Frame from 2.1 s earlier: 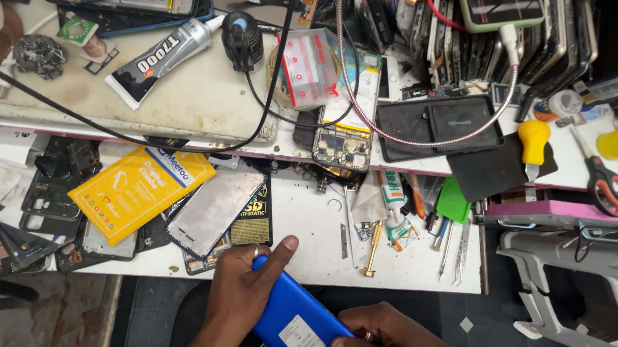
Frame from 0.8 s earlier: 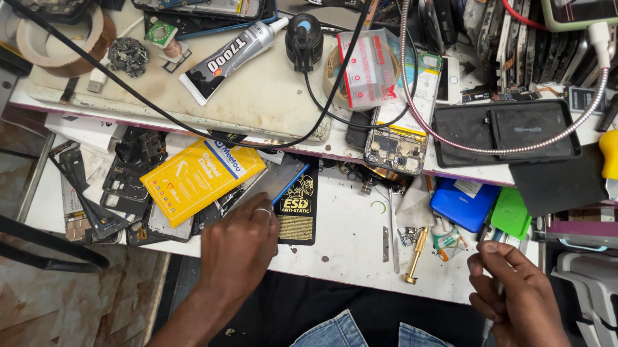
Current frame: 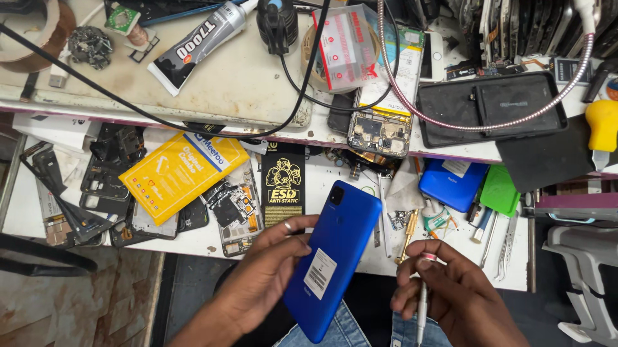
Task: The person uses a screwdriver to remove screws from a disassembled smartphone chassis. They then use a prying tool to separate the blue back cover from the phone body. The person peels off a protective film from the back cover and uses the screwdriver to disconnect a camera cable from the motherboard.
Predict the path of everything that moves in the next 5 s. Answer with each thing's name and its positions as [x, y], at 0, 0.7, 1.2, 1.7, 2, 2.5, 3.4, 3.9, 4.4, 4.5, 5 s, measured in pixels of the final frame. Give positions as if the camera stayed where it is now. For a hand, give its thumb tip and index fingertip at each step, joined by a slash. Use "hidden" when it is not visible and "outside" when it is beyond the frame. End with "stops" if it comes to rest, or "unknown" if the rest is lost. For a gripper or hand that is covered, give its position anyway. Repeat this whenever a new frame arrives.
blue smartphone without screen: [332, 260] [287, 259] [317, 258] [311, 275] [306, 272] [316, 277] [333, 278] [297, 245] [303, 258] [304, 257] [333, 296]
silver screwdriver with pink cap: [423, 299] [443, 241] [360, 232] [368, 218] [357, 229] stops
thin metal prying blade: [377, 234] [377, 234] [377, 234] [377, 234] [377, 234] [377, 234] [377, 234] [377, 234] [377, 234] [378, 230] [386, 254]
left hand: [310, 247]/[323, 226] [275, 205]/[326, 233] [309, 223]/[347, 226] [322, 247]/[326, 250] [317, 245]/[323, 246] [328, 252]/[331, 252] [315, 283]/[333, 259] [314, 245]/[300, 248] [325, 252]/[317, 245] [326, 251]/[320, 247] [346, 311]/[328, 290]
right hand: [420, 259]/[405, 251] [430, 230]/[434, 227] [367, 244]/[374, 228] [363, 240]/[380, 238] [438, 243]/[441, 236] [448, 245]/[460, 242] [442, 247]/[458, 246] [429, 240]/[433, 229] [375, 247]/[380, 213] [375, 245]/[381, 222] [401, 254]/[394, 244]

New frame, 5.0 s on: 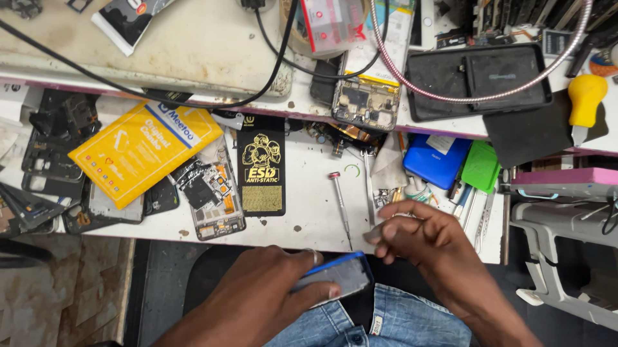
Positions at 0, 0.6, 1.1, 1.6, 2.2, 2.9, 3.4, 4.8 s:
blue smartphone without screen: [319, 280] [317, 297] [319, 299] [326, 302] [320, 305] [333, 320] [333, 317] [324, 280]
thin metal prying blade: [375, 234] [342, 285] hidden hidden hidden hidden hidden [376, 192]
left hand: [333, 296]/[313, 273] [326, 308]/[307, 301] [326, 310]/[305, 305] [328, 310]/[309, 305] [316, 316]/[310, 295] [302, 319]/[296, 321] [300, 316]/[293, 320] [329, 285]/[309, 284]
right hand: [389, 234]/[382, 223] [351, 286]/[339, 277] [359, 296]/[343, 287] [360, 303]/[344, 294] [359, 287]/[353, 282] [347, 330]/[356, 320] [345, 327]/[357, 316] [378, 203]/[371, 191]

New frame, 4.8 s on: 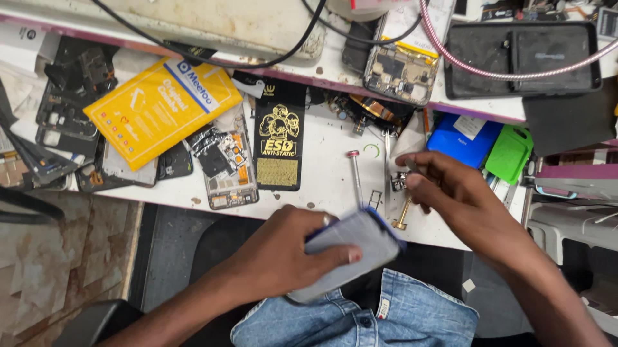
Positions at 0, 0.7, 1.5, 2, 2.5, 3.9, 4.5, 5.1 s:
thin metal prying blade: [406, 171] [387, 220] [384, 221] [385, 221] [389, 226] [384, 228] [384, 229] [385, 233]
left hand: [348, 260]/[325, 257] [363, 244]/[369, 221] [364, 235]/[365, 218] [363, 234]/[365, 218] [365, 237]/[368, 221] [370, 248]/[371, 231] [370, 250]/[372, 226] [375, 257]/[373, 224]
right hand: [407, 182]/[398, 170] [398, 245]/[393, 217] [400, 239]/[391, 217] [397, 241]/[389, 215] [408, 220]/[393, 216] [386, 240]/[397, 222] [388, 242]/[397, 230] [393, 247]/[392, 235]

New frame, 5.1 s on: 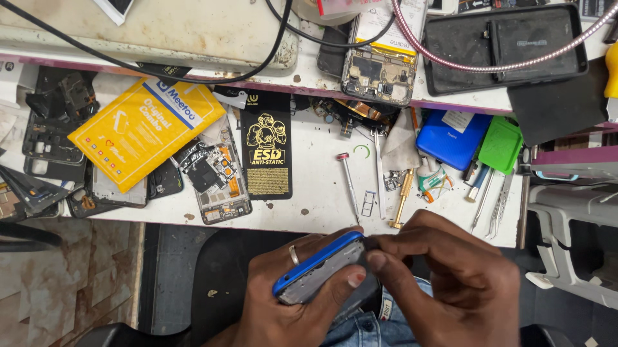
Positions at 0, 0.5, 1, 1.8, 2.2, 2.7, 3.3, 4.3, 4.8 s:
blue smartphone without screen: [324, 276] [330, 278] [327, 288] [330, 274] [331, 278] [317, 258] [316, 260] [313, 265] [313, 268]
thin metal prying blade: [369, 245] [376, 239] [382, 233] [372, 245] [376, 241] [365, 247] [362, 249] hidden hidden
left hand: [359, 272]/[355, 237] [358, 270]/[356, 231] [337, 247]/[344, 238] [354, 260]/[353, 240] [354, 271]/[351, 244] [304, 214]/[316, 202] [313, 223]/[322, 216] [329, 248]/[319, 226] [335, 253]/[323, 231]
right hand: [378, 258]/[376, 247] [375, 253]/[379, 239] [388, 256]/[385, 231] [378, 262]/[381, 243] [384, 254]/[381, 231] [371, 263]/[367, 235] [371, 267]/[370, 248] [364, 263]/[359, 245] [364, 257]/[365, 247]

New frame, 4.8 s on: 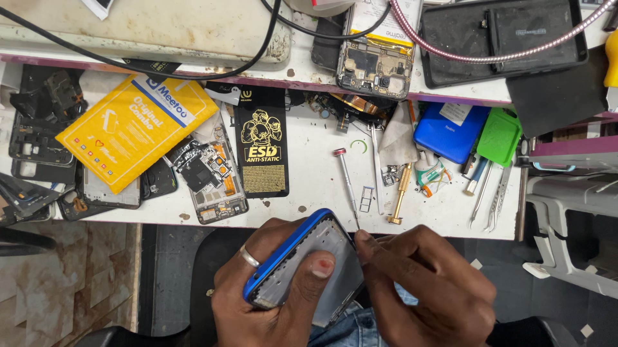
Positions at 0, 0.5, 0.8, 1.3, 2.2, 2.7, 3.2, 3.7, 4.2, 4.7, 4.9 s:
blue smartphone without screen: [309, 268] [315, 274] [325, 277] [317, 268] [300, 249] [297, 253] [300, 251] [300, 250] [297, 258] [299, 264] [293, 261]
thin metal prying blade: hidden [369, 252] [367, 250] [368, 252] [355, 247] [358, 249] [360, 251] [358, 251] [358, 255] [350, 248] [350, 248]
left hand: [331, 252]/[319, 230] [304, 235]/[312, 208] [319, 241]/[327, 220] [329, 249]/[326, 228] [291, 209]/[302, 195] [307, 235]/[300, 213] [283, 213]/[298, 194] [286, 212]/[299, 195] [300, 231]/[297, 216] [322, 246]/[304, 225] [309, 236]/[295, 217]
right hand: [361, 254]/[362, 244] [376, 270]/[374, 241] [376, 267]/[379, 240] [376, 264]/[382, 251] [365, 265]/[364, 239] [358, 255]/[355, 249] [369, 267]/[368, 241] [367, 267]/[366, 241] [365, 259]/[368, 244] [354, 258]/[355, 252] [362, 262]/[357, 250]

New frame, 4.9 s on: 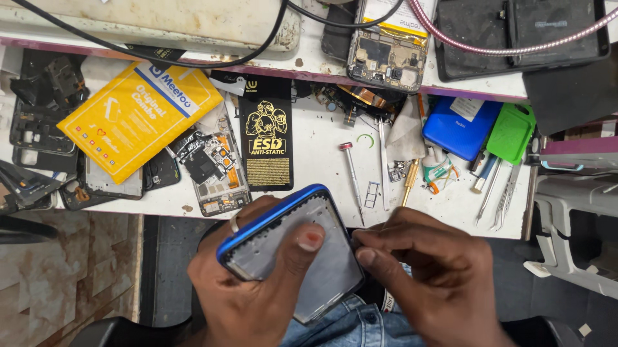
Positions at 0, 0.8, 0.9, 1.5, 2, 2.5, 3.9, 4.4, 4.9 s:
blue smartphone without screen: [297, 254] [301, 258] [302, 251] [316, 229] [295, 221] [292, 231] [278, 206] [281, 209] [273, 212]
thin metal prying blade: [354, 242] [360, 239] [361, 238] [366, 236] hidden hidden [351, 242] [345, 244] [343, 242]
left hand: [314, 230]/[299, 209] [319, 241]/[300, 218] [306, 225]/[302, 208] [311, 202]/[320, 187] [306, 196]/[310, 178] [320, 223]/[307, 206] [266, 170]/[275, 154] [274, 176]/[280, 160] [278, 188]/[284, 174]
right hand: [367, 256]/[362, 244] [367, 262]/[366, 245] [365, 263]/[367, 242] [376, 250]/[373, 231] [358, 256]/[363, 244] [356, 255]/[356, 244] [361, 260]/[353, 237] [353, 261]/[348, 239] [353, 258]/[350, 237]

